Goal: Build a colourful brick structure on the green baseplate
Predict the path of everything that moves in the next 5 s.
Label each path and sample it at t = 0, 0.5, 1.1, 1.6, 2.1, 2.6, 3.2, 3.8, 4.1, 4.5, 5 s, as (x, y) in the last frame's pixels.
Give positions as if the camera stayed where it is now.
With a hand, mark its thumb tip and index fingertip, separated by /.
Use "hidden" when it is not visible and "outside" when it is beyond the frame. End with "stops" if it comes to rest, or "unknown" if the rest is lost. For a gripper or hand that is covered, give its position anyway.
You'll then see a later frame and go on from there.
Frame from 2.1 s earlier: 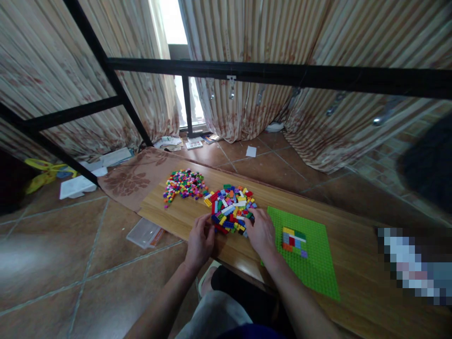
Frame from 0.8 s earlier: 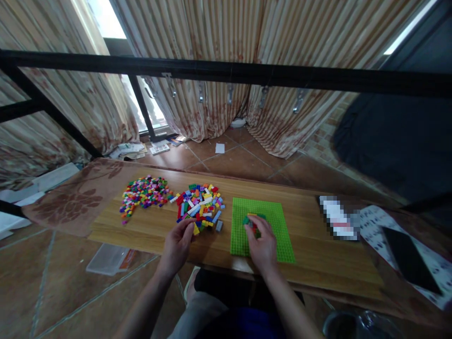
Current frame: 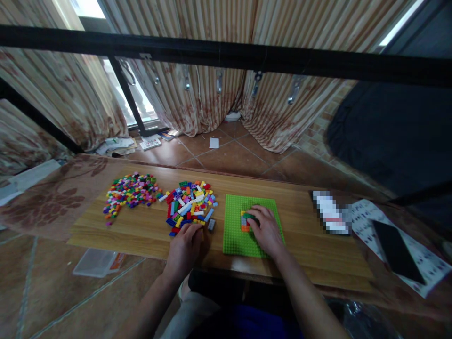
grey brick: (211, 224) (211, 224) (211, 224) (211, 224) (211, 224) (211, 224) (211, 224) (211, 224) (210, 227) (240, 226) (256, 215)
left hand: (200, 230)/(204, 227) (222, 216)/(225, 213) (243, 211)/(246, 212) (242, 210)/(245, 212) (242, 211)/(244, 209) (233, 215)/(236, 213) (195, 242)/(191, 229) (196, 241)/(194, 230) (195, 241)/(193, 229) (195, 240)/(193, 229) (223, 227)/(223, 214)
right hand: (250, 218)/(246, 212) (248, 215)/(243, 211) (256, 209)/(253, 203) (254, 210)/(250, 211) (249, 209)/(248, 210) (260, 223)/(260, 213) (252, 231)/(256, 217) (244, 237)/(246, 221) (210, 236)/(206, 221) (239, 232)/(237, 219) (260, 218)/(252, 202)

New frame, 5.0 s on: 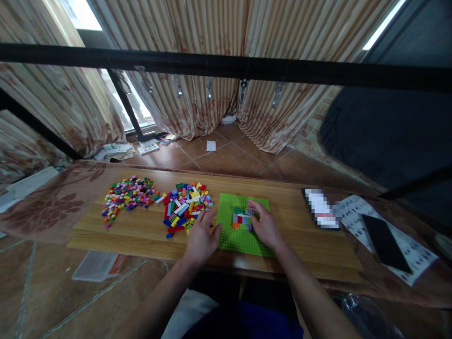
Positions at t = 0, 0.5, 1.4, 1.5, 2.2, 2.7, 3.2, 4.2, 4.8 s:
long light blue brick: hidden hidden hidden hidden (204, 215) (204, 215) (204, 215) hidden (239, 216)
left hand: (218, 225)/(218, 213) (237, 206)/(242, 201) (244, 211)/(245, 202) (244, 211)/(245, 202) (225, 223)/(227, 214) (231, 234)/(234, 222) (222, 241)/(227, 230) (205, 218)/(206, 215) (237, 221)/(240, 225)
right hand: (253, 216)/(246, 201) (249, 214)/(245, 197) (251, 211)/(249, 203) (250, 211)/(249, 204) (259, 236)/(259, 225) (255, 235)/(256, 221) (242, 241)/(244, 224) (242, 240)/(243, 224) (241, 230)/(241, 213)

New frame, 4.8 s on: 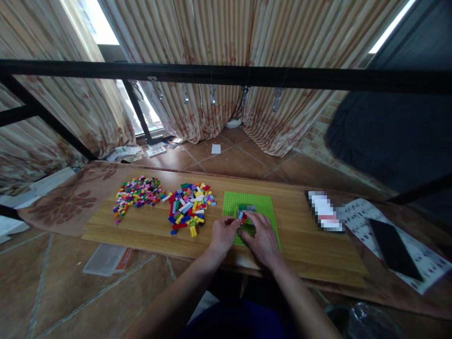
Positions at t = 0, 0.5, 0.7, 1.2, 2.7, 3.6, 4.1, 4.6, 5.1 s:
left hand: (239, 220)/(241, 224) (236, 221)/(240, 220) (233, 218)/(237, 216) (239, 215)/(241, 215) (238, 214)/(241, 215) (239, 214)/(241, 215) (239, 214)/(241, 216) (231, 224)/(238, 216) (225, 228)/(232, 221)
right hand: (243, 229)/(243, 213) (242, 222)/(240, 210) (242, 221)/(240, 210) (242, 221)/(240, 209) (243, 221)/(243, 206) (245, 221)/(242, 207) (245, 222)/(242, 208) (255, 223)/(256, 214) (255, 223)/(256, 214)

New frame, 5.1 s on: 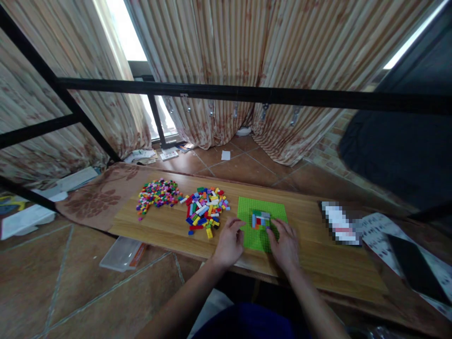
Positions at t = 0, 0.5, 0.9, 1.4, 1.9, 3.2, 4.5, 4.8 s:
long white brick: hidden hidden hidden (223, 217) (250, 240) (263, 224) (255, 221) (255, 218)
left hand: (240, 232)/(247, 225) (187, 225)/(191, 218) (188, 221)/(190, 215) (212, 222)/(212, 216) (251, 237)/(253, 240) (249, 224)/(249, 221) (255, 219)/(251, 212) (256, 220)/(250, 212)
right hand: (269, 228)/(269, 220) (226, 219)/(223, 214) (215, 205)/(213, 204) (227, 221)/(225, 219) (251, 250)/(249, 231) (263, 232)/(262, 217) (257, 228)/(257, 212) (258, 225)/(260, 212)

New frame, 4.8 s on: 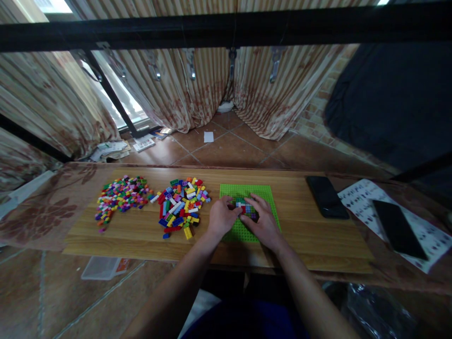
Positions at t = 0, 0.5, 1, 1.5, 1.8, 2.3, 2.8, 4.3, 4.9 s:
left hand: (240, 209)/(234, 200) (240, 209)/(234, 200) (238, 205)/(234, 202) (238, 206)/(234, 201) (238, 206)/(234, 201) (235, 203)/(233, 200) (237, 205)/(233, 200) (196, 234)/(191, 226) (195, 242)/(192, 237)
right hand: (242, 216)/(244, 200) (243, 215)/(244, 200) (242, 215)/(244, 200) (242, 215)/(243, 200) (241, 215)/(243, 200) (241, 218)/(245, 198) (242, 219)/(245, 198) (259, 208)/(260, 198) (266, 210)/(264, 204)

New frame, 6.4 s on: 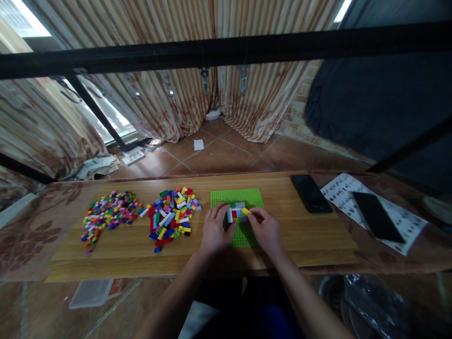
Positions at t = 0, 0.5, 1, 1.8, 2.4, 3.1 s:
left hand: (233, 224)/(231, 207) (238, 230)/(240, 215) (237, 230)/(238, 213) (224, 229)/(227, 208) stops

